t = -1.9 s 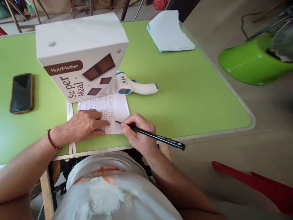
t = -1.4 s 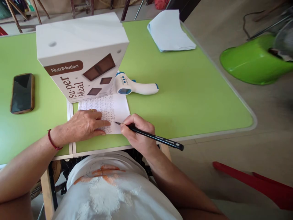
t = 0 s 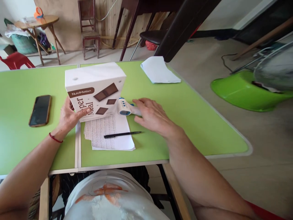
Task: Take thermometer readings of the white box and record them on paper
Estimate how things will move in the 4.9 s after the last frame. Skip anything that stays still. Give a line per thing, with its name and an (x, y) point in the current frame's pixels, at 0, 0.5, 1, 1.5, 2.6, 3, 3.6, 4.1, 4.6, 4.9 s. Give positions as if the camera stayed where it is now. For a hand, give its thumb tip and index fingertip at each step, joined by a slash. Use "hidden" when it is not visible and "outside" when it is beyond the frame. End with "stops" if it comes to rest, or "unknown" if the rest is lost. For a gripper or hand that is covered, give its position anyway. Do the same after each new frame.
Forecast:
white NutriMotion box: (95, 92) (102, 107) (106, 111) (107, 111) (106, 110) (106, 110) (99, 96) (92, 91) (93, 89) (94, 88)
white and blue infrared thermometer: (130, 108) (146, 98) (127, 127) (124, 123) (125, 123) (125, 123) (133, 120) (133, 107) (131, 110) (135, 113)
left hand: (92, 109)/(82, 98) (96, 117)/(91, 109) (99, 124)/(95, 111) (99, 125)/(95, 109) (98, 126)/(93, 108) (99, 125)/(95, 109) (94, 117)/(88, 101) (88, 109)/(78, 92) unknown
right hand: (136, 116)/(130, 104) (139, 109)/(141, 102) (119, 137)/(115, 136) (114, 134)/(112, 133) (112, 133)/(110, 130) (112, 134)/(109, 130) (117, 135)/(117, 130) (130, 112)/(131, 104) (130, 116)/(129, 107) (129, 131)/(127, 129)

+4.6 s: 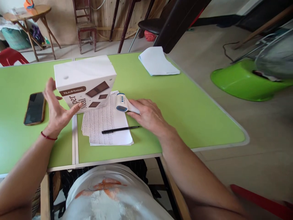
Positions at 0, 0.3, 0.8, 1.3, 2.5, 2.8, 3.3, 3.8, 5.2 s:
black pen: (121, 129) (119, 130) (191, 135) (154, 147) (146, 147) stops
right hand: (127, 111)/(126, 102) (126, 126)/(125, 125) (143, 120)/(146, 120) (124, 138)/(127, 142) (122, 139)/(124, 144) (122, 138)/(124, 143) (123, 138)/(125, 143) stops

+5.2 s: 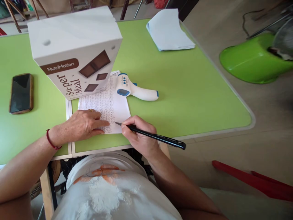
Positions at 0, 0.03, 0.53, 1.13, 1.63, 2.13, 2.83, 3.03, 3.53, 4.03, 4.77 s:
white NutriMotion box: (75, 54) (75, 54) (75, 54) (80, 63) (97, 82) (100, 92) (101, 91) (101, 91) (100, 91) (99, 90) (94, 84)
white and blue infrared thermometer: (134, 89) (134, 89) (134, 89) (134, 89) (138, 88) hidden (118, 109) (118, 109) (118, 108) (118, 107) (127, 99)
black pen: (150, 134) (150, 134) (151, 143) (115, 120) (97, 128) stops
left hand: (104, 131)/(108, 124) (104, 131)/(108, 124) (105, 128)/(99, 127) (80, 91)/(63, 72) (88, 100)/(78, 89) (88, 110)/(82, 92) (88, 111)/(84, 92) (88, 111)/(84, 92) (89, 111)/(85, 92) (88, 111)/(84, 89) (84, 103)/(77, 81)
right hand: (123, 124)/(125, 131) (123, 124)/(125, 131) (132, 121)/(129, 121) (134, 107)/(128, 108) (134, 94)/(134, 89) (122, 135)/(119, 122) (107, 125)/(105, 119) (107, 125)/(106, 120) (102, 124)/(101, 118) (101, 123)/(100, 117) (110, 126)/(108, 116)

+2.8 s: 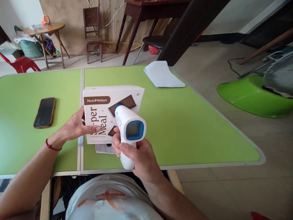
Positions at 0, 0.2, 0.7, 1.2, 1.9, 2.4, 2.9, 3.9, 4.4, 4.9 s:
white NutriMotion box: (112, 114) (112, 114) (111, 114) (111, 114) (107, 109) (98, 97) (99, 96) (103, 94) stops
white and blue infrared thermometer: (129, 131) (129, 131) (128, 130) (128, 130) (134, 124) (136, 120) (139, 119) (142, 120) stops
black pen: (110, 145) (110, 145) (110, 145) (110, 145) (110, 145) (110, 145) (110, 145) (154, 155) (154, 157) (152, 158)
left hand: (102, 130)/(98, 114) (101, 130)/(98, 114) (103, 130)/(99, 114) (102, 130)/(99, 112) (100, 123)/(95, 106) (94, 116)/(86, 98) unknown
right hand: (118, 143)/(116, 139) (118, 143)/(116, 140) (115, 142)/(113, 137) (113, 140)/(112, 136) (121, 143)/(119, 135) (137, 124)/(136, 116) (141, 125)/(137, 119) (128, 145)/(127, 144) (127, 148)/(131, 153) (127, 148)/(130, 154)

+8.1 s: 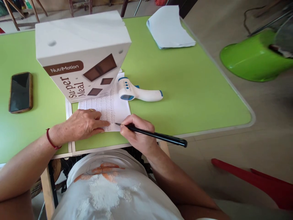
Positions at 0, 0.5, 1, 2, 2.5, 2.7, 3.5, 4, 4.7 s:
white NutriMotion box: (83, 57) (83, 57) (85, 64) (97, 86) (98, 92) stops
white and blue infrared thermometer: (137, 92) (137, 92) (137, 92) (135, 93) hidden (124, 117) (117, 113) stops
black pen: (151, 134) (143, 143) (115, 123) (117, 122) stops
left hand: (104, 128)/(108, 123) (103, 125)/(99, 123) (82, 92)/(74, 72) (89, 101)/(84, 92) (89, 114)/(86, 90) (91, 113)/(86, 88) (90, 113)/(89, 91) stops
right hand: (122, 125)/(126, 131) (128, 120)/(124, 120) (131, 119)/(125, 119) (134, 100)/(128, 92) (142, 126)/(133, 111) (110, 134)/(109, 133) (103, 126)/(103, 123) (101, 126)/(102, 123) (100, 125)/(102, 127)

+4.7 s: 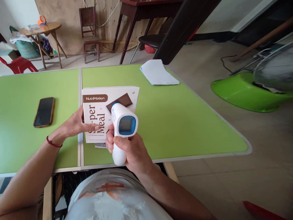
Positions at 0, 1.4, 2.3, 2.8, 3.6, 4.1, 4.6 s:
white NutriMotion box: (110, 114) (97, 94) (99, 90) stops
white and blue infrared thermometer: (123, 128) (136, 117) (140, 118) stops
black pen: (124, 140) (124, 140) (185, 144) (160, 150) (151, 153) stops
left hand: (102, 129)/(101, 112) (94, 114)/(86, 96) unknown
right hand: (111, 137)/(112, 141) (137, 121)/(135, 115) (157, 131)/(160, 131) (130, 142)/(132, 143) (125, 145)/(130, 151) (126, 145)/(131, 152) (127, 145)/(132, 152)

